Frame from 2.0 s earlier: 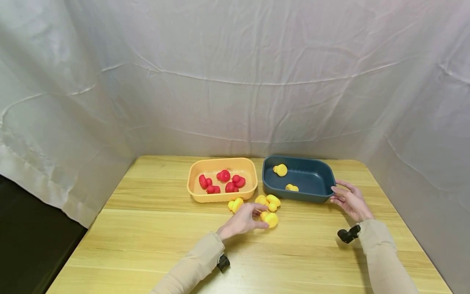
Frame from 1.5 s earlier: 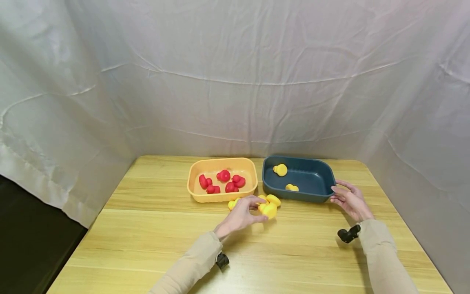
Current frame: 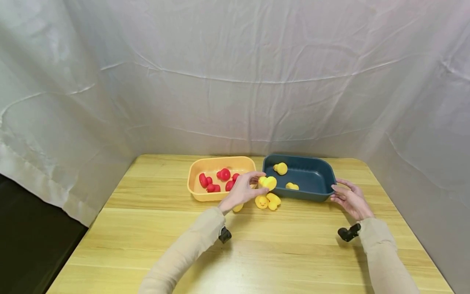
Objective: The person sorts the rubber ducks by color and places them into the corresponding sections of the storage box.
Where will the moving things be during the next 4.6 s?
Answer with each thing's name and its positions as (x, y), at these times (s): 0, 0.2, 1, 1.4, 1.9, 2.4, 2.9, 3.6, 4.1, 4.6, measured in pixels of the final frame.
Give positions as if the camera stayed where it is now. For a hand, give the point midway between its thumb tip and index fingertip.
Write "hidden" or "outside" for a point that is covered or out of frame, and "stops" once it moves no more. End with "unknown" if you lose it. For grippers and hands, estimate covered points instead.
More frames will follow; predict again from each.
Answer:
yellow rubber duck: (268, 183) (269, 180) (277, 171) (278, 170) (279, 170) (279, 186) stops
left hand: (269, 183) (269, 180) (277, 171) (278, 170) (280, 169) (280, 169) (274, 171) (260, 179) (241, 189) (239, 196)

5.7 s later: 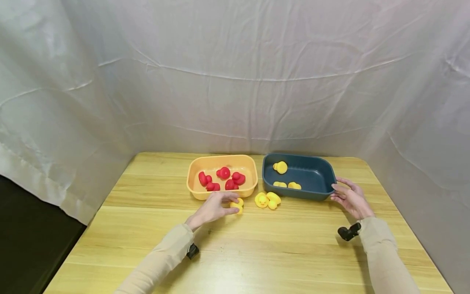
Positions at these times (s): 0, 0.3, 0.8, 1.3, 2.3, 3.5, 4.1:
yellow rubber duck: (236, 206) (236, 208) (235, 212) (234, 215) (239, 203) (250, 183) hidden
left hand: (241, 204) (240, 206) (241, 209) (239, 211) (242, 200) (253, 179) unknown

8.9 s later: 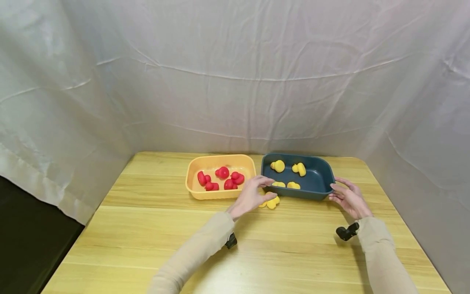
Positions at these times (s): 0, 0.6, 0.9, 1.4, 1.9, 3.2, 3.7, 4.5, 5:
yellow rubber duck: (273, 202) (273, 202) (273, 200) (275, 205) (277, 211) (280, 201) (281, 196) (285, 184) (291, 178)
left hand: (277, 189) (278, 200) (277, 202) (277, 205) (276, 206) (278, 199) (278, 194) (283, 183) (289, 176)

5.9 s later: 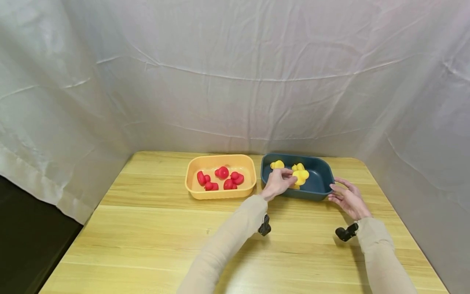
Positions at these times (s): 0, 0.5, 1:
yellow rubber duck: (300, 176) (304, 177) (309, 188)

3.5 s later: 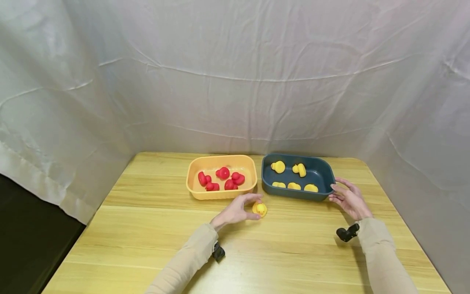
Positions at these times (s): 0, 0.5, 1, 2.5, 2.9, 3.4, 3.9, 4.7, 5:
yellow rubber duck: (259, 209) (260, 210) (259, 211) (260, 210) (261, 203) (261, 189) (263, 178) (270, 168) (270, 167)
left hand: (263, 206) (263, 211) (263, 211) (263, 207) (264, 201) (264, 187) (266, 176) (273, 166) (274, 165)

